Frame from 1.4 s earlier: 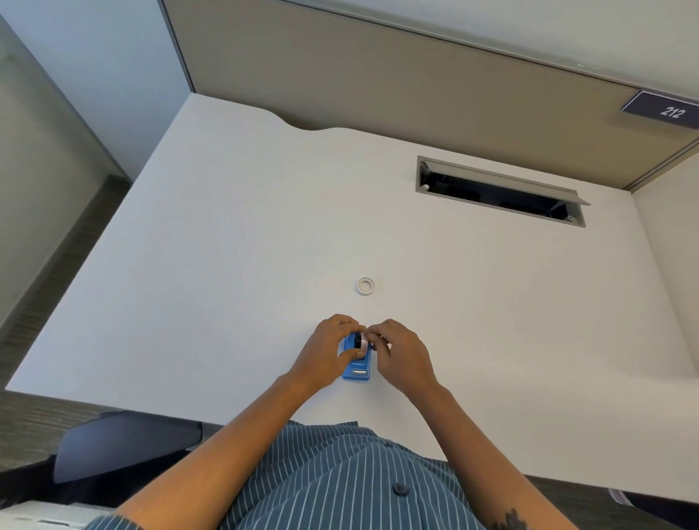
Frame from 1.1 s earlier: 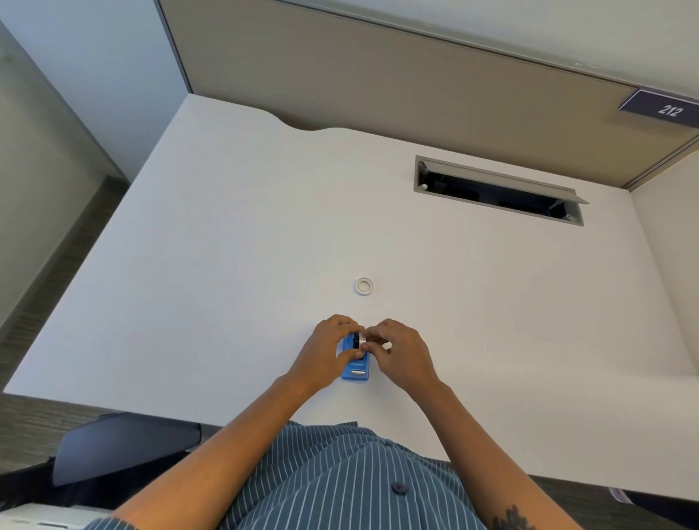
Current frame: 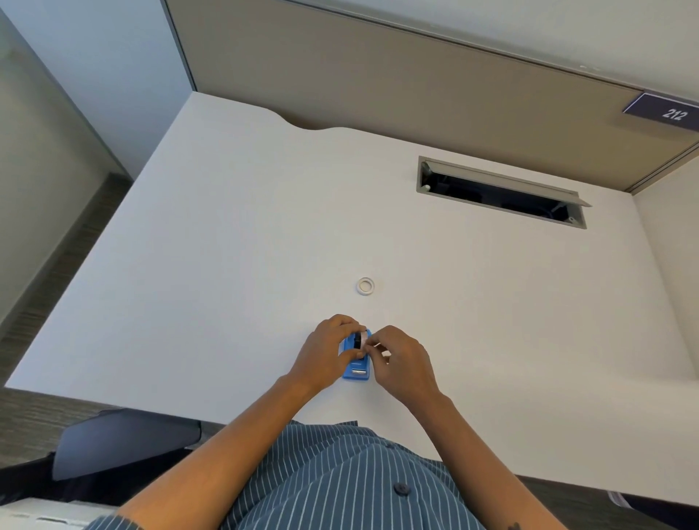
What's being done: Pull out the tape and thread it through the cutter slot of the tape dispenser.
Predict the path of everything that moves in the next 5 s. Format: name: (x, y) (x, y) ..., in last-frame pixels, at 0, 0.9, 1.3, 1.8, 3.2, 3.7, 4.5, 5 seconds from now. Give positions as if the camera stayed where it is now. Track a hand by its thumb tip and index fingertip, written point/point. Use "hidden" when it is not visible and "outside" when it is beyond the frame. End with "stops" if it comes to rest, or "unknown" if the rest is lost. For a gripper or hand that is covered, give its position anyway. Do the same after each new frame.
left hand: (362, 348)/(363, 328) (362, 347)/(363, 328) (362, 347)/(362, 329) (360, 348)/(361, 329) (358, 376)/(356, 323) stops
right hand: (373, 349)/(371, 348) (371, 344)/(365, 334) (373, 341)/(368, 343) (376, 354)/(369, 343) (382, 371)/(369, 356) (386, 393)/(370, 378) (385, 405)/(370, 397) (380, 410)/(368, 397)

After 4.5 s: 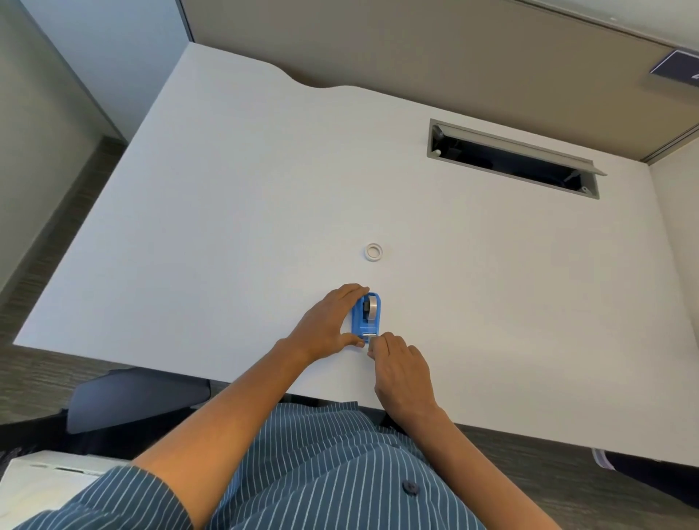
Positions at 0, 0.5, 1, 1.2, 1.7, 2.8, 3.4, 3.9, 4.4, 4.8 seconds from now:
right hand: (392, 367)/(378, 359) (387, 371)/(376, 360) (387, 379)/(377, 367) (375, 369)/(375, 365) (389, 336)/(370, 355) (364, 348)/(358, 350) (364, 342)/(362, 348) (366, 339)/(364, 347) (366, 342)/(367, 358) (360, 347)/(367, 358)

